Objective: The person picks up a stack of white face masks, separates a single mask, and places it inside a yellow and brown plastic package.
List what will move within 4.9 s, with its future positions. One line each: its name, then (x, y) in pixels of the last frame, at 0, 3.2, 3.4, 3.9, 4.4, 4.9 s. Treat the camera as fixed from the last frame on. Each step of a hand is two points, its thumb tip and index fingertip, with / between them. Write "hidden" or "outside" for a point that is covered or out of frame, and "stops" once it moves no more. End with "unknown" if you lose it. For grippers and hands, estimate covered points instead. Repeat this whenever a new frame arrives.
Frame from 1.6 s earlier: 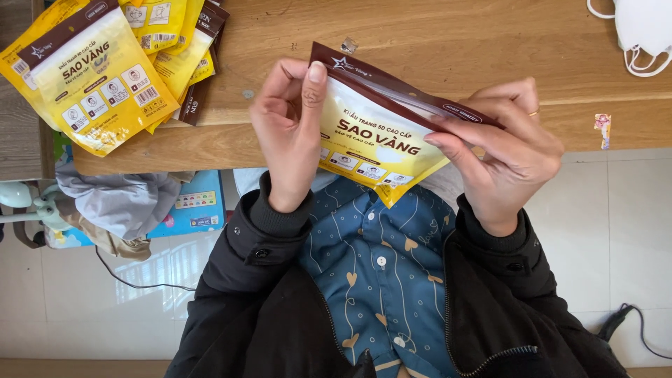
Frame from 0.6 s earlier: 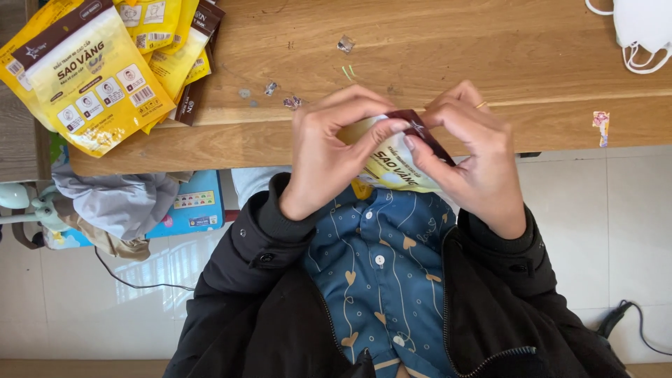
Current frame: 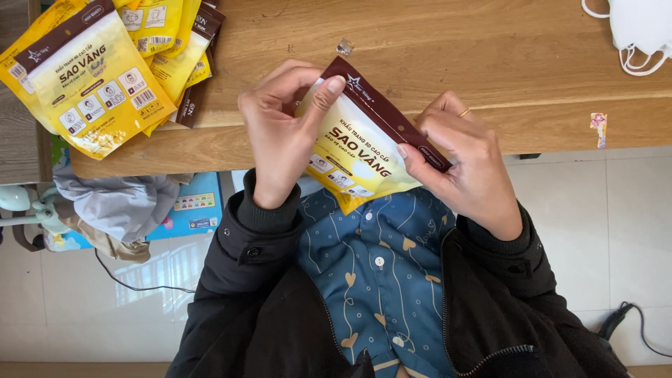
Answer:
white face mask: hidden hidden hidden outside (446, 20) (357, 101)
left hand: (341, 80)/(339, 87) (362, 88)/(371, 60) (360, 89)/(368, 66) (356, 91)/(366, 73) (347, 84)/(372, 66) (351, 96)/(359, 105)
right hand: (398, 145)/(415, 150) outside (571, 27)/outside outside (456, 60)/(459, 58) (365, 97)/(373, 86)

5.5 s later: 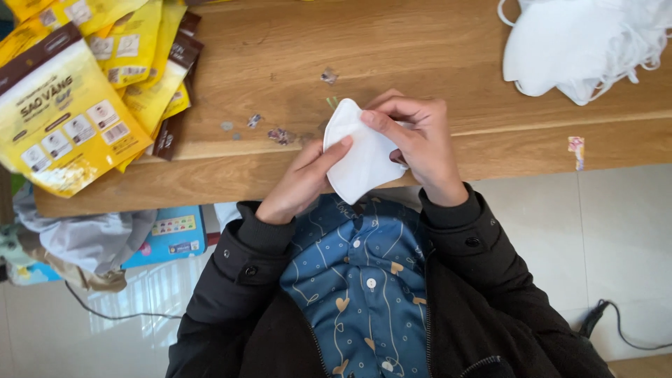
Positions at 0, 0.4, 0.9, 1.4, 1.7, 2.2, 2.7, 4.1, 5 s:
white face mask: (360, 150) (352, 138) (354, 140) (353, 142) (354, 142) (349, 139) hidden hidden hidden
white face mask: (546, 47) (546, 47) (553, 42) (550, 37) (549, 36) (385, 72) (331, 132) (319, 137) (343, 134)
white face mask: hidden hidden hidden hidden hidden (503, 60) (503, 60) (503, 60) (525, 48)
left hand: (355, 140)/(364, 155) (333, 128)/(355, 115) (321, 116)/(362, 100) (318, 117)/(367, 106) (318, 116)/(371, 108) (304, 110)/(353, 102) (298, 106)/(346, 100) (287, 103)/(343, 84) (316, 111)/(342, 77)
right hand: (360, 113)/(364, 123) (473, 76)/(485, 50) (507, 73)/(540, 42) (513, 71)/(531, 42) (525, 76)/(530, 44) (414, 123)/(411, 96) (336, 175)/(326, 160) (321, 190)/(318, 177) (470, 89)/(510, 54)

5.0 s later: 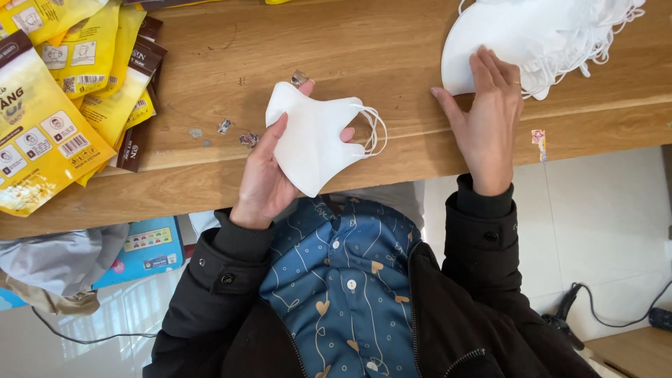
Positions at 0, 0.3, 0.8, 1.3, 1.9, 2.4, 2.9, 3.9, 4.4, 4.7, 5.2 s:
white face mask: (313, 136) (313, 137) (313, 139) (312, 139) (291, 163) hidden hidden hidden hidden hidden hidden
white face mask: (486, 47) (490, 44) (493, 43) (496, 38) (318, 129) (304, 141) (300, 140) (306, 141) (311, 143) stops
white face mask: hidden hidden hidden hidden (482, 52) (482, 52) (482, 52) (482, 52) (482, 52) (498, 47) (502, 43)
left hand: (286, 114)/(312, 80) (287, 114)/(312, 81) (285, 116)/(312, 82) (285, 117)/(315, 83) (259, 110)/(314, 94) (258, 111)/(316, 91) (255, 111)/(314, 96) (293, 126)/(317, 96) (297, 125)/(314, 96) stops
right hand: (437, 88)/(473, 53) (460, 90)/(473, 55) (478, 94)/(476, 49) (482, 80)/(467, 58) (354, 151)/(334, 141) (316, 171)/(301, 163) (290, 206)/(284, 178) (301, 211)/(295, 171) (436, 86)/(471, 50) (457, 79)/(490, 45) (470, 84)/(486, 45)

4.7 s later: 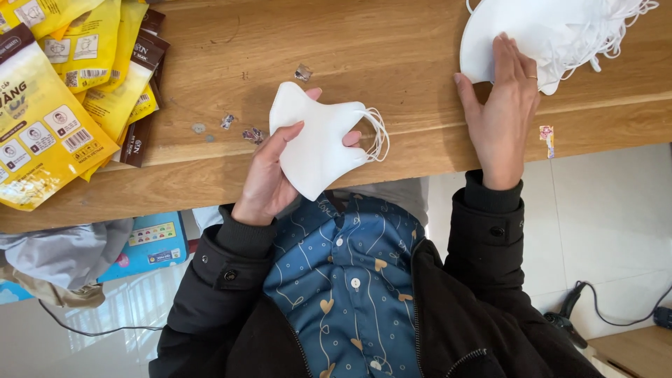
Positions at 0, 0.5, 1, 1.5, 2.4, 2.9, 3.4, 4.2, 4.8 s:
white face mask: (506, 40) (510, 35) (505, 34) (349, 97) (307, 137) (304, 135) (304, 133) (313, 136) (317, 135)
white face mask: hidden hidden hidden (525, 26) (525, 26) (525, 26) (525, 26) (525, 26) (538, 19)
left hand: (302, 121)/(320, 91) (302, 122)/(319, 91) (298, 123)/(319, 91) (279, 110)/(317, 95) (263, 105)/(319, 85) (255, 104)/(315, 83) (257, 104)/(320, 86) (296, 117)/(319, 87) (299, 116)/(322, 87)
right hand: (463, 73)/(498, 38) (477, 78)/(493, 37) (509, 78)/(514, 30) (391, 124)/(371, 109) (300, 192)/(302, 172) (298, 193)/(301, 176) (298, 193)/(302, 175) (486, 58)/(522, 27) (505, 57)/(526, 33)

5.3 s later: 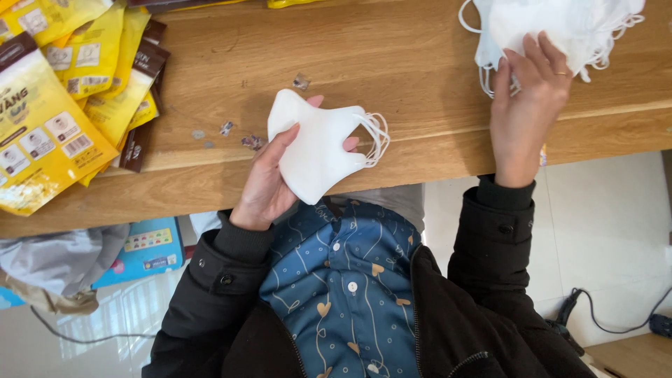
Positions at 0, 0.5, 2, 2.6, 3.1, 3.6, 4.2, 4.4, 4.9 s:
white face mask: (533, 29) (456, 76) (300, 143) (315, 152) stops
white face mask: hidden hidden (492, 47) (492, 47) (492, 47) (492, 47) (511, 44) (514, 43) (518, 38)
left hand: (298, 125)/(322, 98) (293, 124)/(321, 100) (264, 119)/(317, 98) (305, 138)/(329, 115) (309, 139)/(331, 115) (303, 137)/(329, 111) (305, 134)/(330, 109) (305, 136)/(328, 110) (298, 129)/(328, 110)
right hand: (505, 58)/(501, 55) (508, 73)/(497, 89) (285, 206)/(286, 182) (343, 130)/(345, 109) (351, 117)/(352, 116) (467, 60)/(470, 62) (481, 62)/(515, 39) (491, 64)/(505, 43) (503, 60)/(495, 46)

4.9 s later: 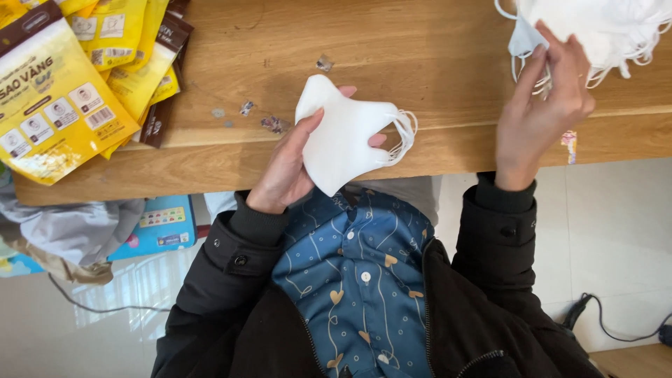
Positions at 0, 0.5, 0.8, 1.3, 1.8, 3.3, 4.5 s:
white face mask: (340, 133) (320, 164) hidden hidden hidden hidden hidden
white face mask: (567, 21) (342, 107) (333, 117) (328, 128) (326, 130) stops
left hand: (322, 110)/(354, 92) (299, 97)/(338, 82) (289, 94)/(353, 91) (306, 99)/(348, 84) (318, 109)/(344, 87) (306, 101)/(338, 88) (306, 101)/(338, 86)
right hand: (543, 47)/(536, 31) (352, 148)/(341, 141) (341, 167)/(330, 155) (334, 180)/(324, 172) (318, 197)/(324, 177) (353, 176)/(365, 146) (355, 163)/(366, 126)

